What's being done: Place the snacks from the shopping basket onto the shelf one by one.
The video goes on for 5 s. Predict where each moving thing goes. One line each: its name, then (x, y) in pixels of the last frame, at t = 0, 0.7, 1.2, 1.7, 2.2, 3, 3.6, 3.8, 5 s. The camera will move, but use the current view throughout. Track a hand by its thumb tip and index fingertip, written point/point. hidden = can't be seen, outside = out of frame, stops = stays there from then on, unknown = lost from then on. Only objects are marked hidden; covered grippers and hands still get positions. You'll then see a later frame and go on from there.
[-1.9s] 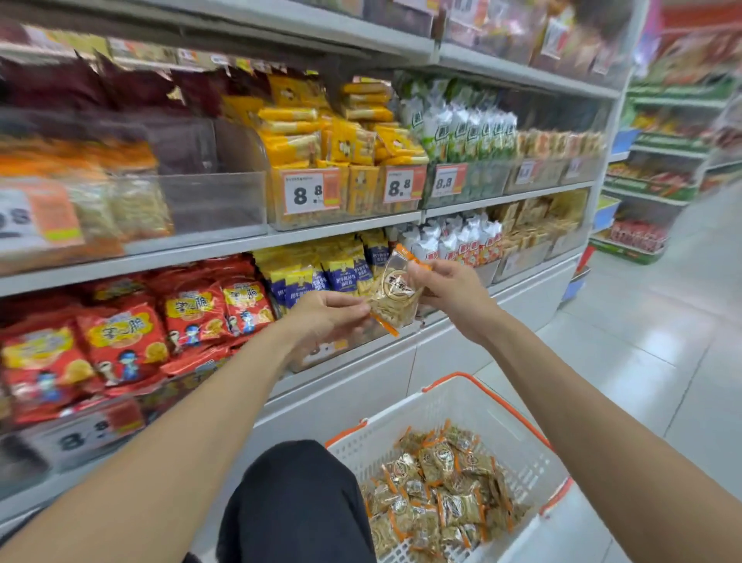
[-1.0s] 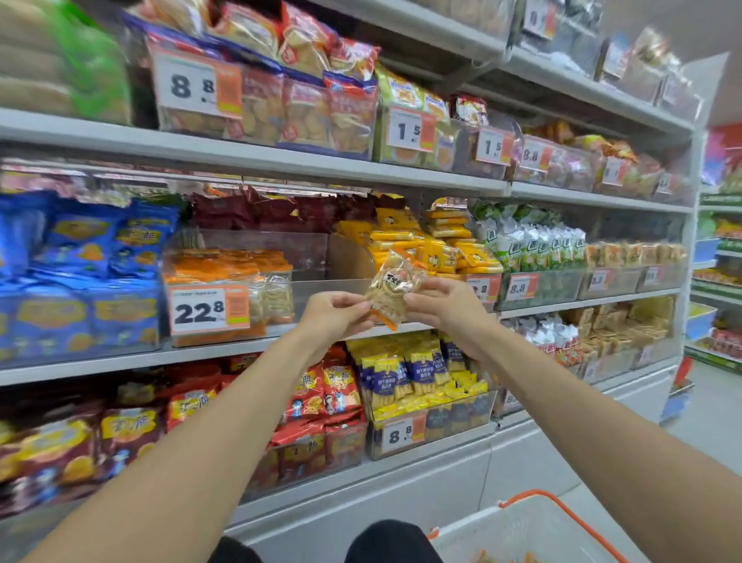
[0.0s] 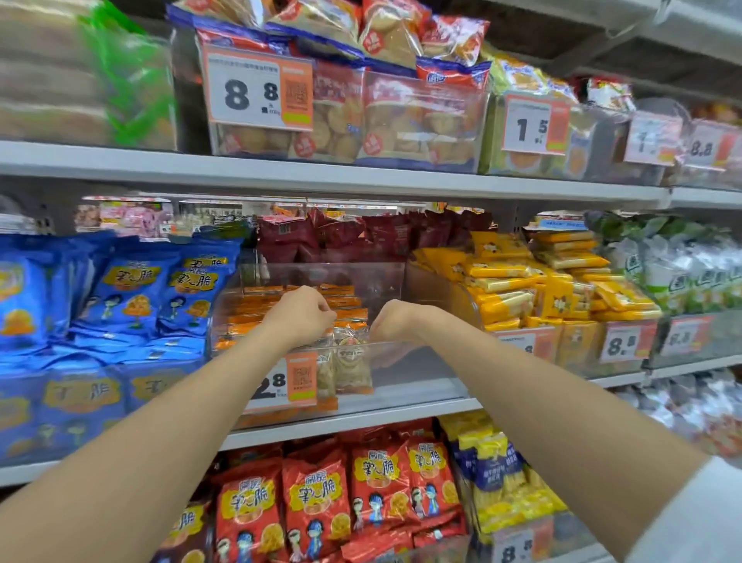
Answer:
gold snack packet with orange edges: hidden hidden hidden hidden outside (622, 523) (479, 346) (418, 302) (356, 366)
left hand: (333, 311)/(328, 327) (498, 384)/(489, 403) outside outside outside (605, 536)/(600, 529) (467, 324)/(462, 317) (423, 274)/(424, 264) (483, 366)/(477, 379)
right hand: (375, 343)/(374, 338) (517, 409)/(518, 402) outside outside outside (658, 515)/(671, 522) (508, 369)/(512, 342) (432, 305)/(436, 301) (497, 375)/(486, 373)

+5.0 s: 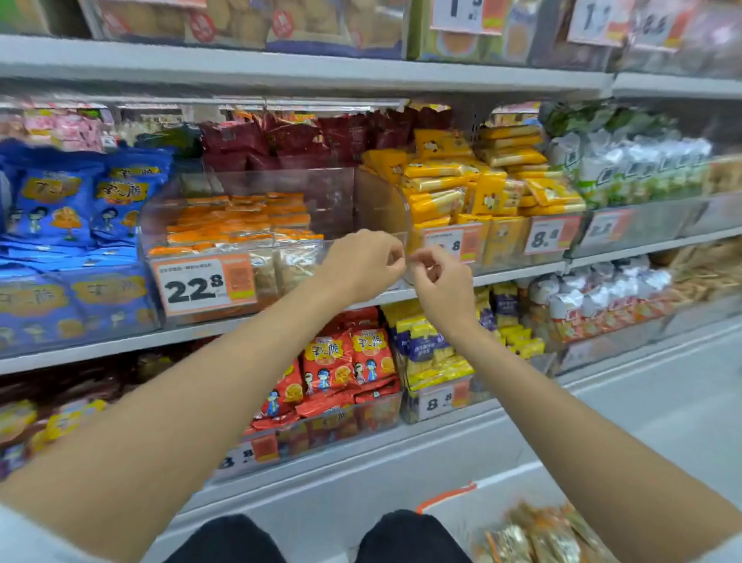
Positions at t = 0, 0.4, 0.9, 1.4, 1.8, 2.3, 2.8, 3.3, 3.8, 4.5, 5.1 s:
gold snack packet with orange edges: outside outside outside outside outside (528, 489) (532, 426) (492, 344) (345, 213) (299, 258) (292, 267)
left hand: (401, 256)/(398, 268) (506, 460)/(503, 471) (501, 504)/(506, 517) (489, 497)/(501, 509) (494, 494)/(501, 503) (531, 495)/(520, 491) (533, 446)/(517, 421) (488, 331)/(491, 319) (338, 183)/(330, 178) (288, 247)/(286, 248) (283, 223)/(279, 245)
right hand: (417, 265)/(408, 263) (521, 478)/(514, 465) outside outside outside (546, 478)/(555, 479) (564, 412)/(558, 418) (514, 353)/(510, 326) (363, 216)/(363, 205) (319, 238)/(320, 243) (302, 233)/(310, 235)

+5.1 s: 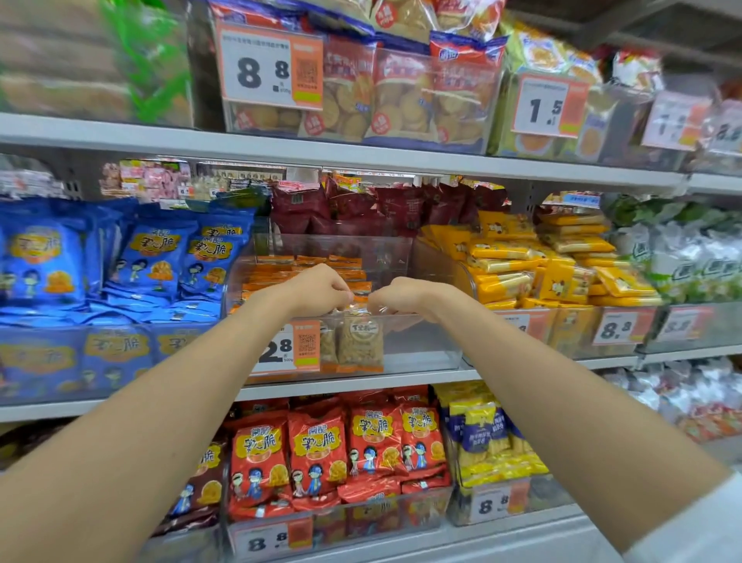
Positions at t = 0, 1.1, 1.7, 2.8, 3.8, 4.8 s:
gold snack packet with orange edges: hidden hidden hidden outside (528, 423) (365, 320)
left hand: (354, 295)/(348, 315) outside outside outside (517, 450)/(512, 441) (360, 303)/(354, 292)
right hand: (371, 306)/(376, 306) outside outside outside (532, 444)/(539, 446) (373, 311)/(379, 318)

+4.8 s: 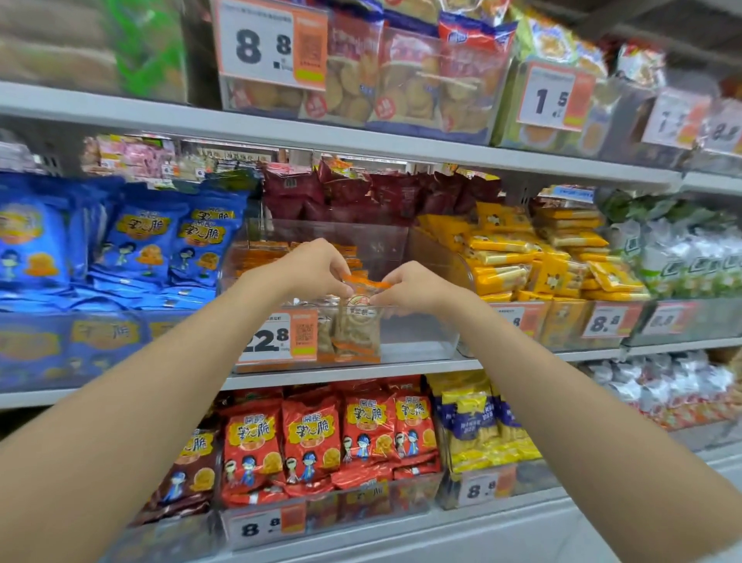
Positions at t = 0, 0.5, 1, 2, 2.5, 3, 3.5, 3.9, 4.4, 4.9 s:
gold snack packet with orange edges: (362, 310) (358, 330) (350, 325) stops
gold snack packet with orange edges: hidden hidden hidden hidden hidden hidden outside outside (593, 524) (570, 405)
left hand: (357, 293)/(351, 281) (347, 313)/(345, 307) (335, 280)/(340, 283) (375, 269)/(383, 280) (526, 525)/(542, 533) outside outside outside (570, 517)/(565, 504) (548, 412)/(547, 393)
right hand: (370, 300)/(376, 307) (365, 300)/(369, 309) (358, 272)/(370, 291) (446, 282)/(433, 287) (570, 547)/(567, 539) outside outside outside (608, 549)/(608, 535) (576, 433)/(584, 428)

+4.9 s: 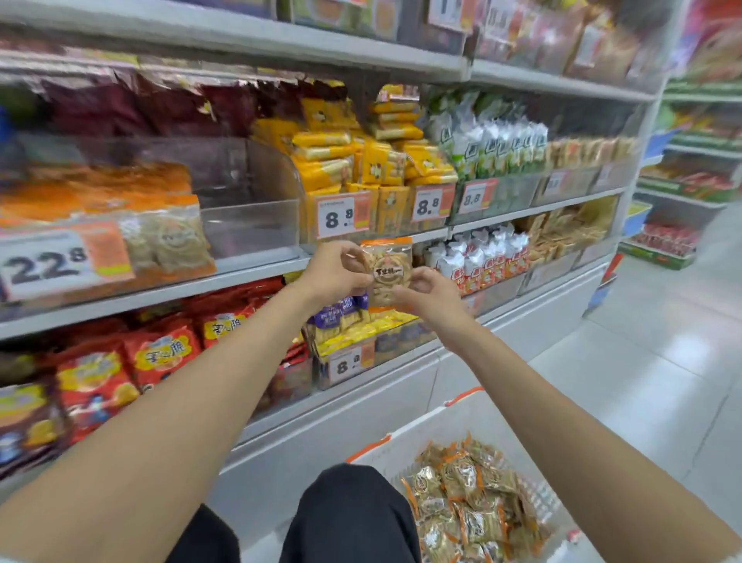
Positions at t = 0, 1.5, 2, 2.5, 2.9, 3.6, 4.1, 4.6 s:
gold snack packet with orange edges: (387, 273) (213, 183) (209, 193) (209, 195) (208, 192) hidden hidden hidden
left hand: (371, 282)/(369, 267) (186, 166)/(190, 167) (177, 167)/(194, 168) (177, 167)/(193, 166) (176, 162)/(191, 161) (283, 224)/(275, 220) (437, 421)/(434, 417) (410, 480)/(406, 478)

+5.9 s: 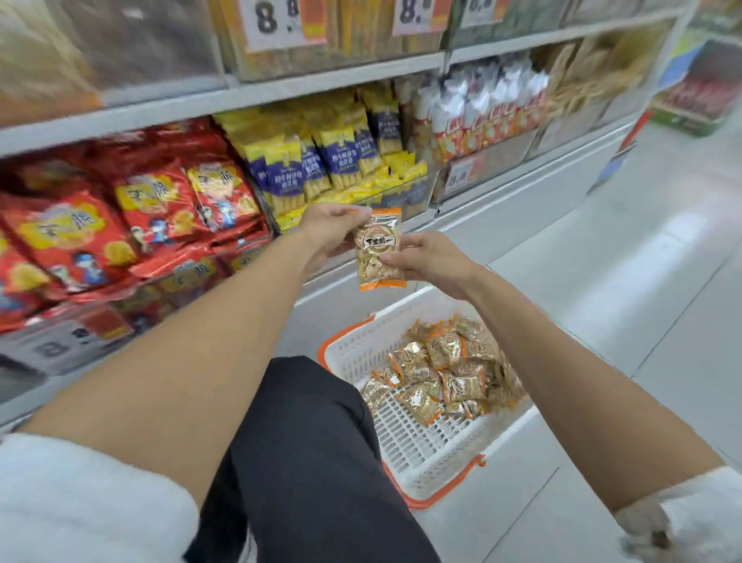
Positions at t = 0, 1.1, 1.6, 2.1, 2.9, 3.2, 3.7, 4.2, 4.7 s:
gold snack packet with orange edges: (379, 248) outside outside outside outside outside hidden hidden hidden
left hand: (371, 215)/(371, 216) outside outside outside outside (231, 99)/(223, 88) (399, 318)/(395, 319) (362, 357)/(364, 359) (360, 350)/(365, 350)
right hand: (383, 262)/(382, 259) outside unknown

